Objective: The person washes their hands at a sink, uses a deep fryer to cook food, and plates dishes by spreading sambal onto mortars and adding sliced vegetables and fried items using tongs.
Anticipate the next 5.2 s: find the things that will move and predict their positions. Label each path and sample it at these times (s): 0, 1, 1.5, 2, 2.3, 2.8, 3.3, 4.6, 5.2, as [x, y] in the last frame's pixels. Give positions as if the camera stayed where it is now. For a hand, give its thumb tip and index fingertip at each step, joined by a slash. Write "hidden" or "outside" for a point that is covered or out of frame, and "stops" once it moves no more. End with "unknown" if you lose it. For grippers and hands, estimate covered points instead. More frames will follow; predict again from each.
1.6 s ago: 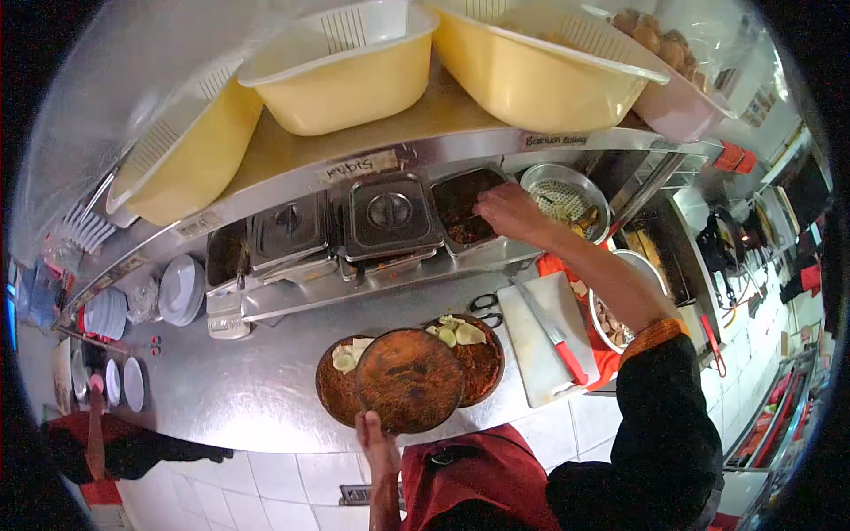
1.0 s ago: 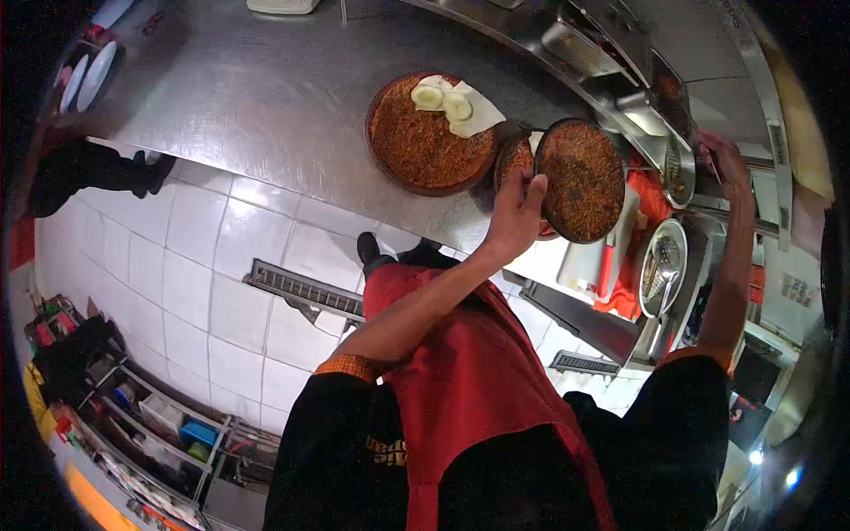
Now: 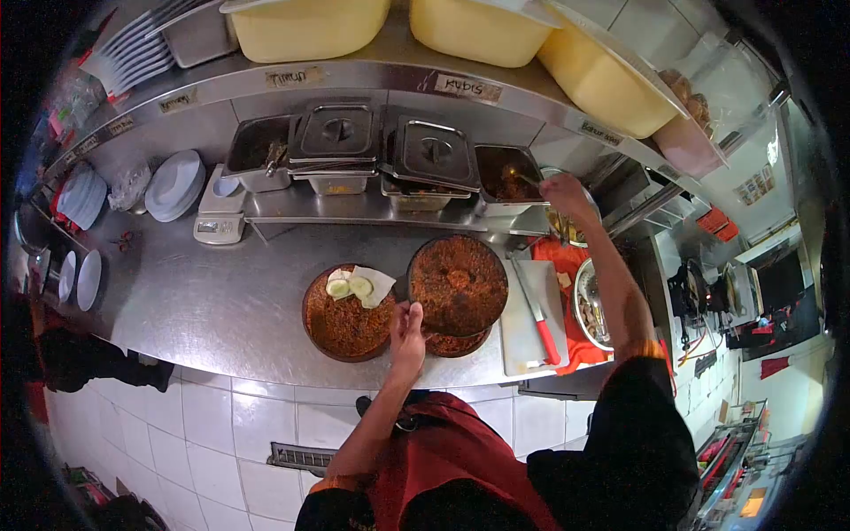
dark round mortar with sambal: [457, 284] [436, 314] [419, 319] [414, 317] [411, 315] [405, 311] [388, 320] [383, 317] [392, 327]
metal spoon: [526, 179] [483, 272] [453, 318] [431, 345] [440, 350] [402, 337] [419, 341] [410, 315] [400, 309]
left hand: [415, 304]/[416, 306] [396, 336]/[400, 332] [383, 345]/[386, 343] [376, 346]/[382, 340] [373, 347]/[369, 336] [373, 346]/[378, 342] [347, 343]/[353, 339] [334, 325]/[344, 321] [346, 337]/[351, 336]
right hand: [545, 194]/[543, 196] [522, 295]/[507, 285] [465, 348]/[458, 338] [460, 347]/[457, 339] [460, 352]/[451, 345] [440, 349]/[429, 345] [465, 331]/[447, 322] [446, 335]/[429, 327] [445, 318]/[425, 305]

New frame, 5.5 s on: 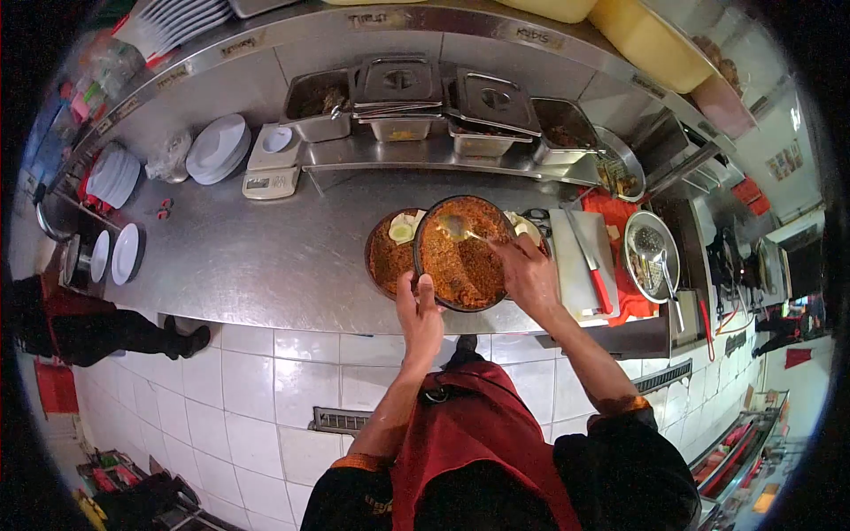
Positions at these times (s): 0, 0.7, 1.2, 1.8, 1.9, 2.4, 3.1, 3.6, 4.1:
dark round mortar with sambal: [465, 254] [445, 243] [450, 259] [442, 241] [444, 241] [441, 242] [442, 242] [444, 239] [453, 282]
metal spoon: [469, 234] [483, 244] [482, 194] [495, 230] [488, 255] [481, 275] [484, 270] [461, 258] [593, 142]
left hand: [425, 275]/[424, 273] [411, 278]/[409, 271] [389, 260]/[392, 258] [380, 236]/[385, 233] [380, 232]/[385, 230] [377, 233]/[384, 234] [379, 238]/[384, 237] [393, 256]/[389, 252] [442, 299]/[432, 285]
right hand: [514, 260]/[501, 239] [510, 287]/[499, 254] [538, 201]/[513, 185] [547, 250]/[527, 240] [545, 255]/[524, 240] [535, 273]/[513, 264] [521, 277]/[505, 269] [510, 272]/[498, 261] [627, 164]/[626, 160]

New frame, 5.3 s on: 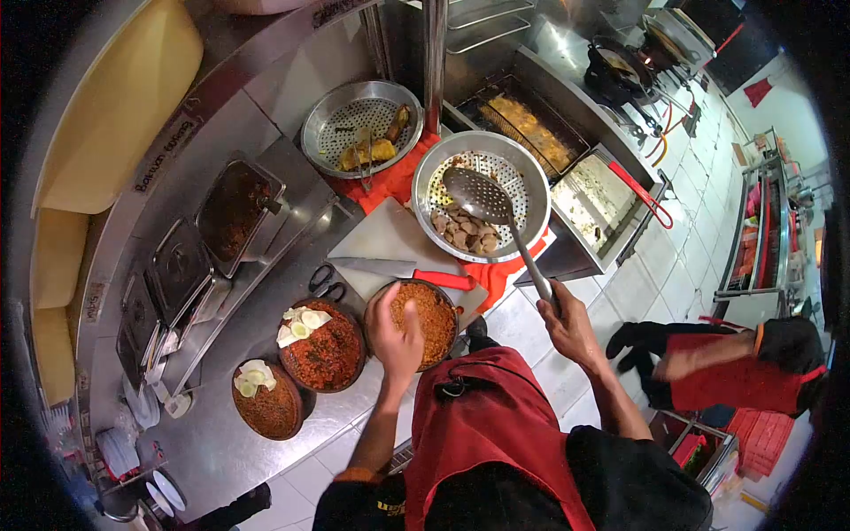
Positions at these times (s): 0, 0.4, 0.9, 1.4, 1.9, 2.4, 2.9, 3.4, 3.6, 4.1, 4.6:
long-handled perforated metal skimmer: [509, 224] [501, 220] [512, 224] [509, 221] [500, 221] [516, 227] [508, 228] [456, 306] [441, 331] [448, 318] [516, 222]
fried meatball slices: [465, 231] [465, 231] [465, 231] [465, 231] [465, 231] [475, 235] [471, 225] [415, 307] [405, 339] [407, 333] [407, 333]
left hand: [413, 304]/[396, 286] [444, 243]/[437, 219] [446, 225]/[445, 210] [449, 226]/[444, 219] [453, 229]/[452, 220] [453, 252]/[441, 223] [463, 239]/[452, 209] [410, 324]/[388, 304] [399, 357]/[380, 342] [403, 361]/[398, 340] [451, 259]/[450, 237]
right hand: [540, 304]/[545, 287] [544, 296]/[547, 272] [557, 298]/[560, 272] [557, 293]/[559, 267] [546, 299]/[552, 271] [571, 284]/[570, 280] [574, 256]/[557, 273] [523, 358]/[514, 359] [508, 390]/[497, 367] [514, 388]/[505, 350] [565, 301]/[566, 270]

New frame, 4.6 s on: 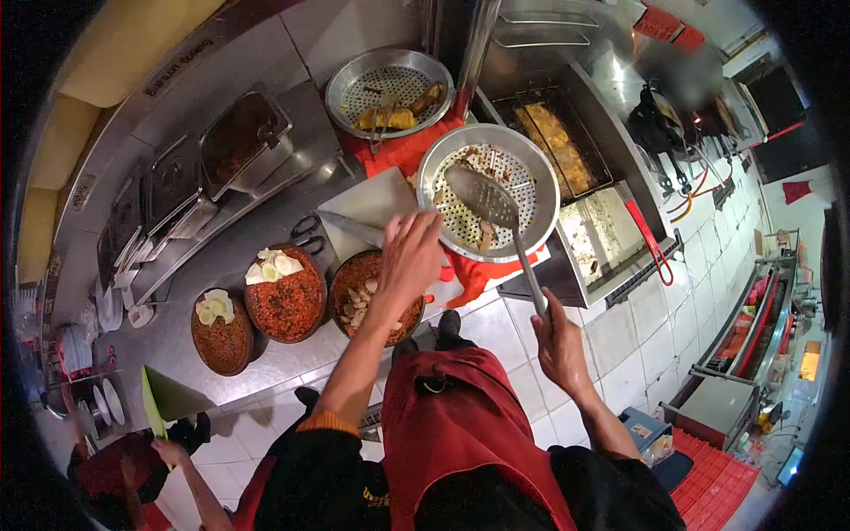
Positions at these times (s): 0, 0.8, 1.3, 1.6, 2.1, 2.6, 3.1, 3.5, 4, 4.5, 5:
dark round mortar with sambal: [376, 299] [376, 299] [376, 299] [376, 299] [376, 299] [376, 299] [376, 299] [379, 296] [335, 336] [204, 395] [197, 386]
long-handled perforated metal skimmer: [513, 227] [521, 241] [533, 248] [539, 243] [512, 238] [387, 280] [386, 278] [506, 215] [499, 224] [470, 216] [470, 216]
fried meatball slices: [361, 305] [361, 305] [361, 305] [361, 305] [361, 305] [361, 305] [361, 305] [371, 305] [332, 346] [211, 396] [207, 384]
left hand: [433, 243]/[438, 221] [469, 247]/[462, 246] [473, 249]/[473, 240] [473, 252]/[475, 242] [463, 250]/[467, 239] [341, 301]/[340, 289] [341, 312]/[341, 285] [351, 333]/[355, 328] [314, 382]/[313, 376] [215, 427]/[218, 420] [197, 431]/[197, 428]
right hand: [537, 322]/[547, 291] [561, 329]/[574, 288] [573, 333]/[581, 296] [573, 319]/[579, 294] [573, 296]/[576, 314] [446, 358]/[443, 324] [452, 355]/[449, 320] [539, 289]/[538, 265] [513, 288]/[533, 252] [235, 348]/[228, 310] unknown

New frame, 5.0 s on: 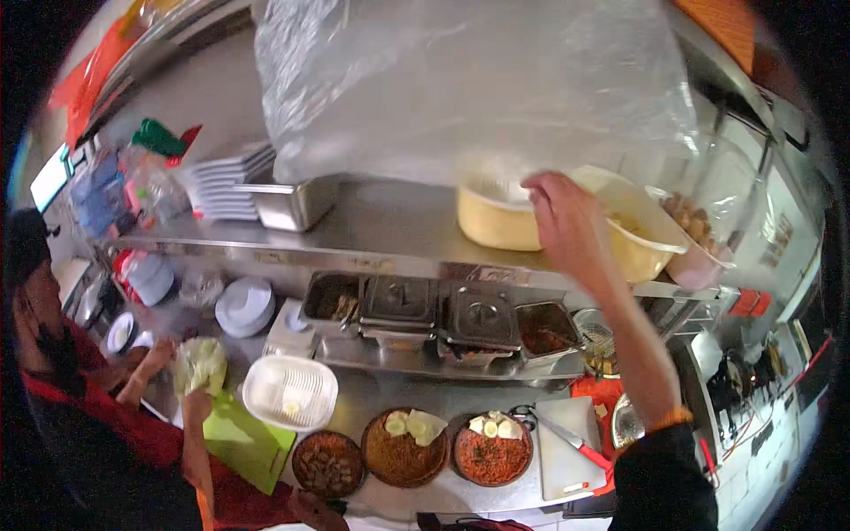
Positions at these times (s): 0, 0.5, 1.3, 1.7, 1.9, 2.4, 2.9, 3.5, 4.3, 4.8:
pale cabbage leaf: hidden hidden [576, 166] [484, 462] [428, 477] [339, 463] [337, 435] stops
small cabbage piece: hidden hidden hidden hidden [422, 493] [306, 485] [308, 453] [626, 197] hidden hidden
left hand: [305, 498]/[299, 493] [328, 514]/[316, 508] [518, 459]/[511, 443] [478, 461]/[483, 450] [407, 482]/[415, 465] [320, 475]/[315, 471] [318, 442]/[308, 431] [380, 463]/[361, 429] outside outside
right hand: [537, 192]/[532, 183] [494, 212]/[479, 203] [596, 163]/[582, 159] [498, 453]/[493, 449] [440, 470]/[436, 467] [346, 448]/[345, 446] [347, 442]/[351, 431] [621, 196]/[639, 184] [649, 483]/[644, 481] outside

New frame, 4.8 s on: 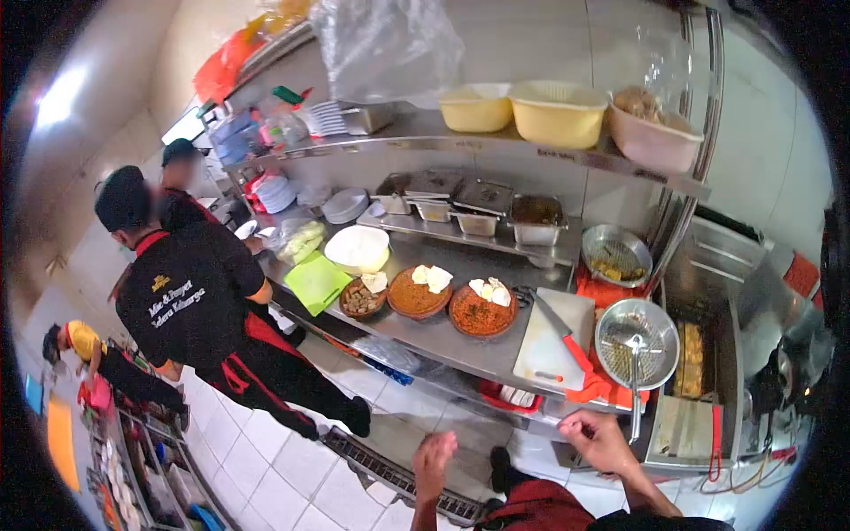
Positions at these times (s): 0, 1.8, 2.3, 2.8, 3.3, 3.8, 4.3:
steel pan lid: hidden hidden [377, 79] [341, 104] [331, 96] [325, 89] [325, 89]

